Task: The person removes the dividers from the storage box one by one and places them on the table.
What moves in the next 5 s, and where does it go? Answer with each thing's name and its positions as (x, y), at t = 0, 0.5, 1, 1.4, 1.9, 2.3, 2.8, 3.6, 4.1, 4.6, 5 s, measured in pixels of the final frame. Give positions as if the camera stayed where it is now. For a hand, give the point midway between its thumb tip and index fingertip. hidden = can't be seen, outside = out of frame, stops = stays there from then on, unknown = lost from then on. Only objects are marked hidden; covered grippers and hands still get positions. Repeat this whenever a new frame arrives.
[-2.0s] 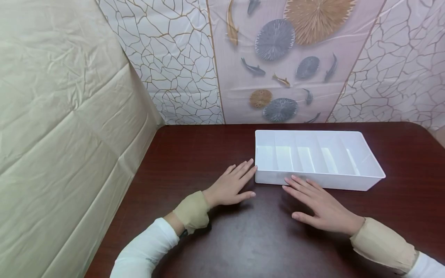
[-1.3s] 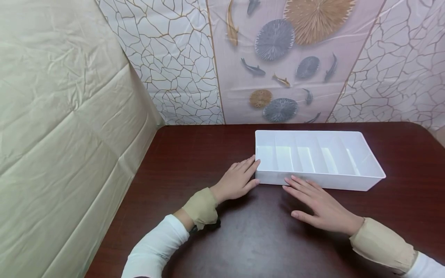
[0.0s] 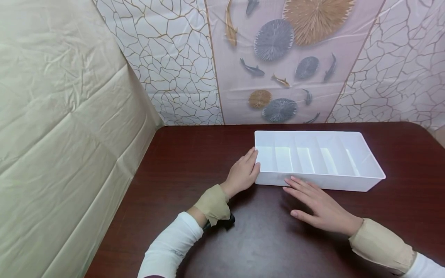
left hand: (262, 156) (262, 154) (261, 153) (262, 151) (261, 149) (262, 146) stops
right hand: (290, 200) (291, 199) (290, 199) (290, 200) (289, 200) (288, 199) (288, 199) (286, 188) (289, 176) (289, 170) (287, 166)

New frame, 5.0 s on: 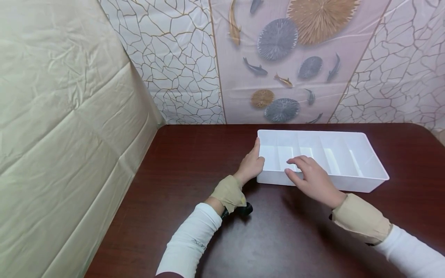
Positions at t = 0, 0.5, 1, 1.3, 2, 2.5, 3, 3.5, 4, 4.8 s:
right hand: (290, 166) (288, 162) (287, 157) (286, 155) (285, 152) (284, 154) (282, 158) stops

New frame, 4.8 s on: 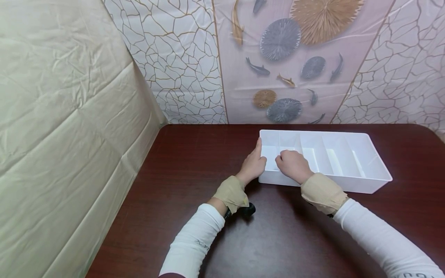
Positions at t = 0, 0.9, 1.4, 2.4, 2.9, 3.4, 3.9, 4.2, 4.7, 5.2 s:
white plastic divider: (280, 153) (281, 152) (281, 151) (280, 149) (281, 149) (282, 147) stops
right hand: (286, 160) (286, 159) (286, 159) (287, 156) (288, 156) (289, 154) (290, 153) stops

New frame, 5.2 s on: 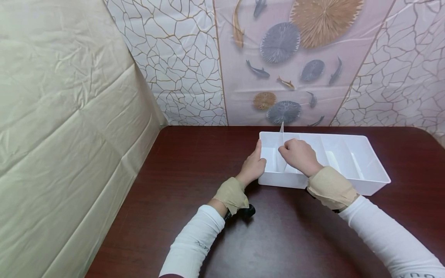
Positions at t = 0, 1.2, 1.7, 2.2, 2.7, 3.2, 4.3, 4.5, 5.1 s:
white plastic divider: (283, 146) (283, 145) (284, 144) (285, 144) (285, 144) (286, 144) (287, 149) (287, 151) (287, 155)
right hand: (290, 152) (292, 150) (293, 148) (294, 148) (295, 148) (297, 149) (300, 155) (300, 156) (301, 161)

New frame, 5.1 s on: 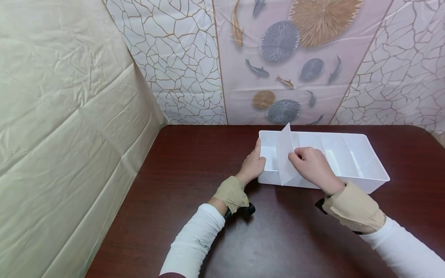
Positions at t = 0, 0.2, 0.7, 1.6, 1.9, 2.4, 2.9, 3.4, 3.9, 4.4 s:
white plastic divider: (286, 154) (286, 155) (286, 157) (288, 164) (288, 166) (289, 171) (288, 175) (287, 180) (287, 185) (286, 188)
right hand: (301, 159) (301, 160) (301, 162) (304, 170) (305, 172) (306, 177) (304, 182) (300, 188) (299, 192) (301, 196)

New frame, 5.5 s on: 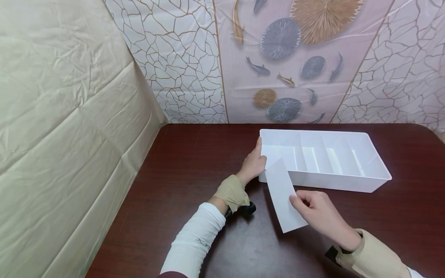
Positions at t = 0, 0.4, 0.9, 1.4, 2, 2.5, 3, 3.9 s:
white plastic divider: (285, 196) (285, 197) (285, 200) (283, 203) (283, 205) (283, 206) (284, 208) (285, 210)
right hand: (298, 203) (300, 204) (298, 206) (298, 208) (298, 209) (297, 210) stops

